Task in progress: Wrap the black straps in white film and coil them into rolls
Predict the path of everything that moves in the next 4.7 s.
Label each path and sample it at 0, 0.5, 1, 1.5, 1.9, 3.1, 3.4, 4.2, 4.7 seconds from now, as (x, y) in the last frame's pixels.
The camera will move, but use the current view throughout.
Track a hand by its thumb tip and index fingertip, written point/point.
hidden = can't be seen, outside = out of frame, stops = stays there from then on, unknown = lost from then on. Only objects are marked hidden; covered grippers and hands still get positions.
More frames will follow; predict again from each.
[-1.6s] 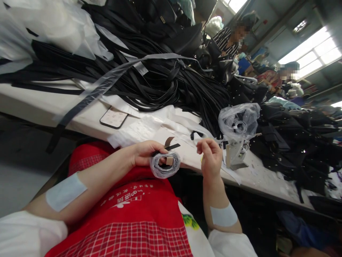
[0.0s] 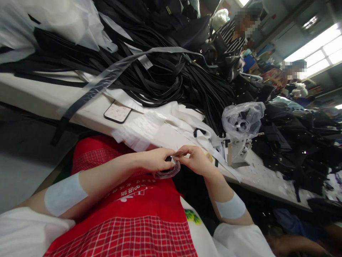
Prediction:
coiled black strap wrapped in white film: (167, 168) (169, 176) (167, 172) (160, 172) (161, 158) (163, 151) (163, 143) (166, 136) (164, 128)
left hand: (175, 167)/(177, 163) (176, 172)/(181, 168) (175, 167)/(180, 167) (170, 161)/(170, 162) (170, 149)/(170, 147) (173, 141)/(173, 144) (170, 134)/(169, 134) (170, 126)/(169, 131) (172, 116)/(170, 122)
right hand: (174, 158)/(174, 157) (178, 164)/(177, 162) (180, 165)/(173, 163) (171, 171)/(165, 166) (171, 167)/(171, 158) (175, 155)/(173, 146) (172, 156)/(169, 159) (173, 153)/(169, 145) (174, 144)/(170, 137)

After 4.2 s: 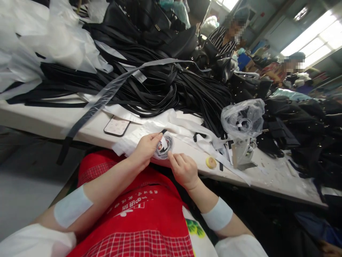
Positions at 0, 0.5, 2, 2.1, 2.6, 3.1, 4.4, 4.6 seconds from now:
coiled black strap wrapped in white film: (163, 145) (159, 137) (165, 137) (165, 139) (162, 146) (163, 150) (166, 177) (164, 177)
left hand: (166, 134)/(166, 139) (166, 126)/(165, 131) (176, 154)/(184, 141) (175, 154)/(183, 141) (168, 135)/(168, 139) (170, 144)/(170, 145) (161, 175)/(174, 174) (161, 181)/(171, 181)
right hand: (172, 161)/(167, 153) (171, 152)/(167, 145) (166, 171)/(170, 152) (166, 171)/(170, 152) (174, 168)/(170, 153) (169, 175)/(178, 154) (181, 163)/(171, 159) (176, 168)/(168, 167)

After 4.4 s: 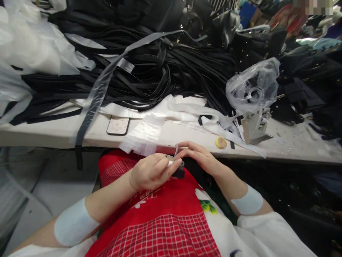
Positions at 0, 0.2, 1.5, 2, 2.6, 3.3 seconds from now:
coiled black strap wrapped in white film: (175, 167) (173, 168) (185, 174) (185, 171) (180, 173) (181, 160)
left hand: (169, 166)/(181, 163) (171, 171)/(180, 170) (179, 172)/(191, 170) (186, 167)/(186, 141) (185, 170)/(186, 150) (184, 153)/(188, 148)
right hand: (187, 151)/(176, 148) (183, 157)/(174, 157) (179, 164)/(181, 166) (185, 159)/(185, 162) (188, 172)/(180, 164) (184, 159)/(180, 153)

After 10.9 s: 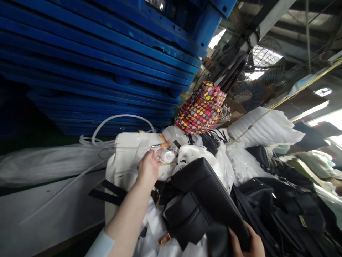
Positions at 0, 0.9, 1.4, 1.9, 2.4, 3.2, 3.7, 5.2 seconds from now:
black leather handbag: (204, 203) (179, 179) stops
left hand: (154, 149)/(156, 150) outside unknown

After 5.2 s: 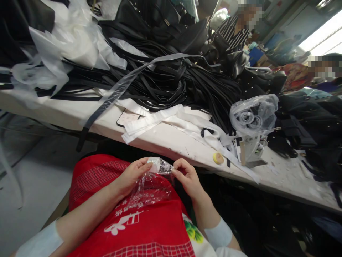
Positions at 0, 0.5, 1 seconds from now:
small roll of clear film: (156, 166) (157, 167) (164, 187)
left hand: (156, 163)/(159, 162) (157, 169)/(157, 158) (167, 193)/(168, 181)
right hand: (172, 170)/(174, 173) (173, 173)/(175, 175) (173, 191)/(174, 183)

